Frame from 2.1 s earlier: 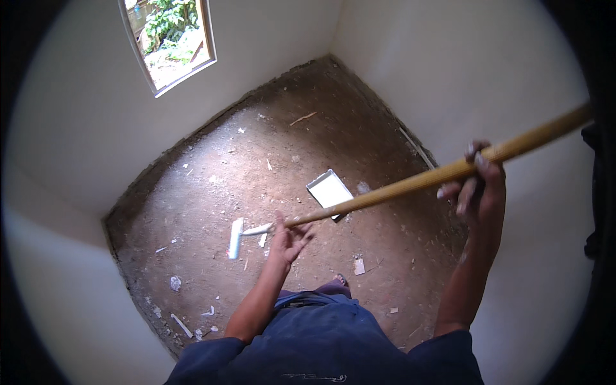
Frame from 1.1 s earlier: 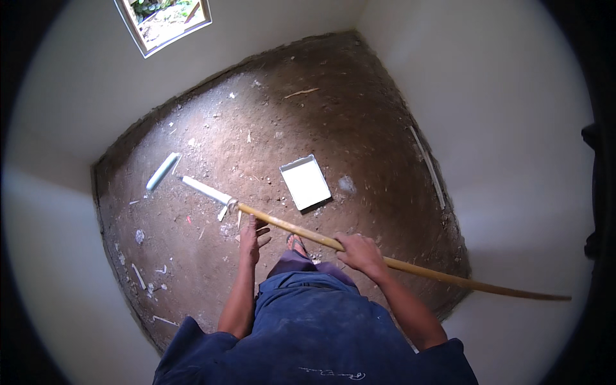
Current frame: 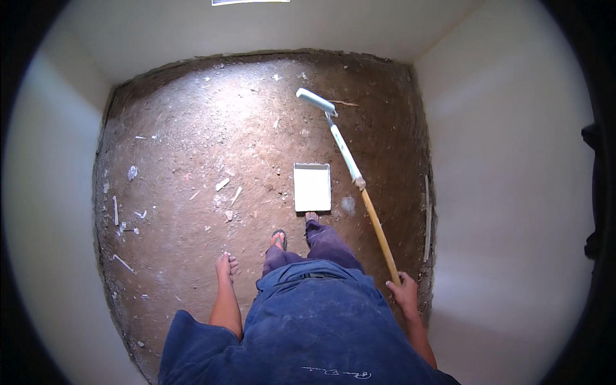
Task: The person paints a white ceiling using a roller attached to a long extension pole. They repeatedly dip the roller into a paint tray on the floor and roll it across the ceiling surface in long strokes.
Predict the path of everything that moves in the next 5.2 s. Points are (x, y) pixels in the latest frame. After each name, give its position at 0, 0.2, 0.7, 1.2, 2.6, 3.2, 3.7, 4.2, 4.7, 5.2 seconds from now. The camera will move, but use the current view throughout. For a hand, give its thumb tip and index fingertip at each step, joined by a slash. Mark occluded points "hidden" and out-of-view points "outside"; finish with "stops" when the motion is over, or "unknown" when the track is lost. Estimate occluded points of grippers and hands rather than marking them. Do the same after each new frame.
paint roller on long wooden pole: (379, 234) (377, 251) (366, 283) (360, 282) (359, 285) (351, 277) (353, 276) (355, 276) (356, 272) (354, 264)
left hand: (225, 252)/(229, 254) (225, 242)/(229, 245) (229, 238)/(233, 243) (241, 234)/(244, 238) (238, 228)/(239, 233) (238, 233)/(239, 238) (237, 231)/(239, 237) (236, 240)/(238, 245) (234, 237)/(237, 242) (239, 228)/(242, 233)
right hand: (387, 284)/(394, 276) (385, 299)/(394, 291) (376, 327)/(384, 319) (370, 325)/(377, 318) (369, 327)/(378, 319) (359, 316)/(366, 304) (361, 313)/(366, 302) (367, 308)/(370, 298) (366, 308)/(369, 297) (362, 297)/(365, 287)

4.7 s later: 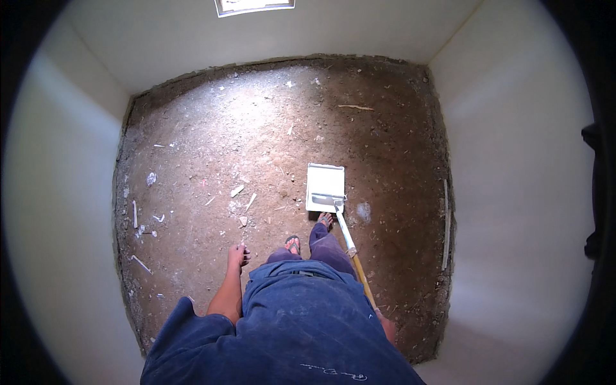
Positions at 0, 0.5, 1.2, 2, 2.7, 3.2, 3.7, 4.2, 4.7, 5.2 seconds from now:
paint roller on long wooden pole: (364, 281) (362, 273) (360, 280) (358, 272) hidden hidden (287, 151) (255, 230) (233, 316) hidden
left hand: (243, 243)/(246, 248) (247, 234)/(250, 239) (250, 230)/(252, 234) (251, 236)/(253, 242) (272, 179)/(273, 189) (283, 165)/(286, 178) (290, 177)/(300, 190) (248, 223)/(280, 224) unknown
right hand: (372, 319)/(378, 308) (369, 308)/(374, 296) (367, 317)/(372, 306) (374, 293)/(377, 280) (377, 198)/(380, 185) (364, 181)/(366, 169) (368, 198)/(365, 188) (372, 229)/(365, 221) (373, 247)/(362, 241) (294, 276)/(283, 271)

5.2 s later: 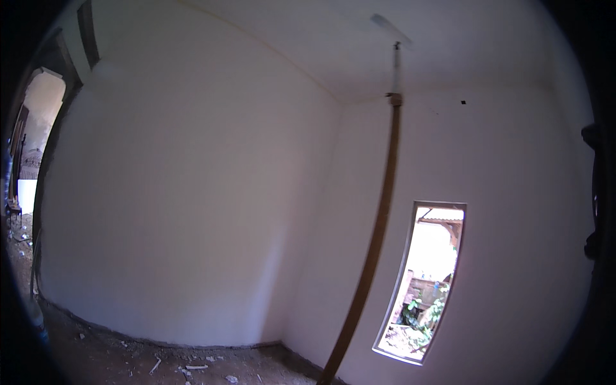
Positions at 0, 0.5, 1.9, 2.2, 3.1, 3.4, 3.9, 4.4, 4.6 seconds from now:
paint roller on long wooden pole: (369, 269) (361, 250) (349, 202) (344, 196) (341, 183) (337, 184) (338, 177) (336, 180) (334, 182)
left hand: outside (219, 384)/outside (283, 317)/(284, 325) (301, 282)/(299, 287) (307, 248)/(307, 251) (308, 237)/(306, 241) (309, 226)/(309, 231) stops
right hand: outside (267, 351)/(251, 359) (348, 209)/(338, 213) (339, 204)/(343, 200) (340, 180)/(346, 175) (337, 177)/(343, 172) (337, 169)/(343, 164) (337, 170)/(343, 165) (334, 175)/(340, 170)

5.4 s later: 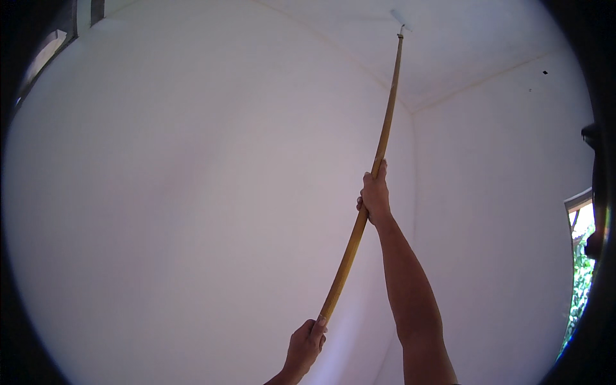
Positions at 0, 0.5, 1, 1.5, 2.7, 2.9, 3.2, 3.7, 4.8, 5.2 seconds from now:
paint roller on long wooden pole: (376, 168) (374, 174) (373, 181) (370, 176) (367, 177) (370, 180) (366, 180) (372, 180) (371, 180) (373, 173)
left hand: (322, 318)/(326, 334) (330, 319)/(333, 335) (334, 324)/(336, 342) (330, 320)/(331, 336) (316, 313)/(317, 329) (315, 312)/(315, 327) (309, 306)/(309, 321) (310, 312)/(312, 327) (331, 322)/(330, 339) (322, 321)/(322, 337)
right hand: (368, 176)/(385, 162) (365, 177)/(380, 164) (365, 176)/(378, 162) (360, 180)/(371, 168) (359, 173)/(374, 160) (360, 173)/(375, 159) (359, 167)/(375, 154) (359, 173)/(374, 157) (361, 176)/(373, 163) (361, 179)/(373, 167)

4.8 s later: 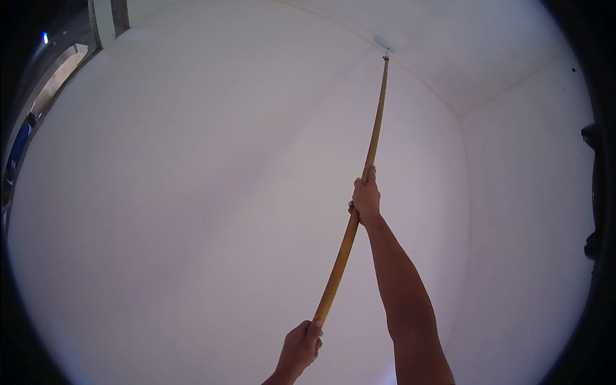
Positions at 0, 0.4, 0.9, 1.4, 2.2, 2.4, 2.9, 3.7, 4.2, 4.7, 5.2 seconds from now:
left hand: (320, 322)/(319, 339) (314, 321)/(314, 338) (313, 313)/(314, 329) (309, 311)/(312, 329) (309, 314)/(312, 333) (312, 316)/(312, 333) (311, 320)/(309, 337) (314, 313)/(315, 329) (311, 315)/(313, 332) (307, 316)/(308, 335) (310, 319)/(309, 336)
right hand: (359, 182)/(373, 168) (359, 185)/(374, 173) (362, 179)/(380, 163) (363, 178)/(382, 162) (362, 183)/(379, 168) (362, 184)/(378, 171) (360, 186)/(374, 175) (365, 178)/(384, 162) (366, 183)/(385, 168) (364, 188)/(381, 176) (363, 187)/(379, 174)

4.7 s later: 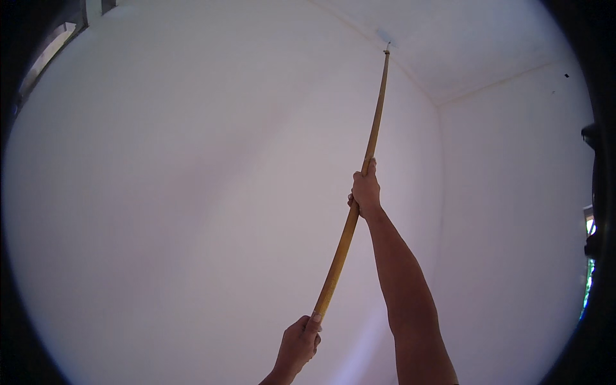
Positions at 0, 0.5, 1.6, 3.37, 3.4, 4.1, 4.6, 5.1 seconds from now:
left hand: (317, 315)/(319, 333) (318, 317)/(320, 333) (314, 310)/(318, 324) (316, 318)/(321, 333) (316, 318)/(321, 333) (310, 315)/(312, 333) (310, 308)/(313, 324) (310, 303)/(313, 317)
right hand: (359, 176)/(374, 161) (358, 174)/(372, 159) (357, 169)/(375, 148) (350, 179)/(363, 161) (350, 178)/(362, 161) (351, 173)/(366, 159) (356, 169)/(374, 150) (360, 165)/(379, 145)

